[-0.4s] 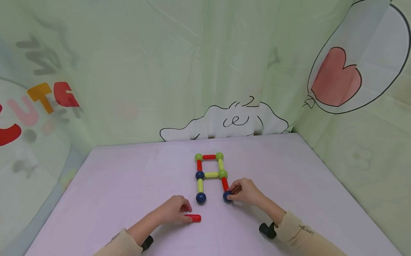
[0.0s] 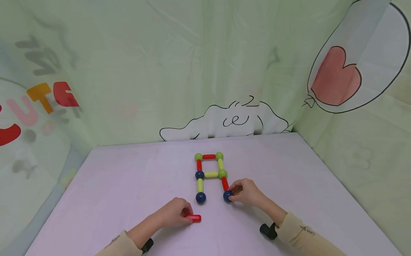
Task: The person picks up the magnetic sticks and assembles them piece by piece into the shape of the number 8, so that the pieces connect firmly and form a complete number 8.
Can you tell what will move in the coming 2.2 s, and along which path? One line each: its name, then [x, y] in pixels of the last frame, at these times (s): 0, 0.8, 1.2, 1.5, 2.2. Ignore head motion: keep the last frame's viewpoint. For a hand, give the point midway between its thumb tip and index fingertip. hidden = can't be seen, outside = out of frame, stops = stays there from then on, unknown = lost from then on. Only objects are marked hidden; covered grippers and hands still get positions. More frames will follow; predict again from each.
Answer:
red magnetic stick: [193, 218] [204, 203] [212, 199] [214, 197] [215, 197]
left hand: [202, 218] [214, 204] [221, 200] [223, 198] [224, 197]

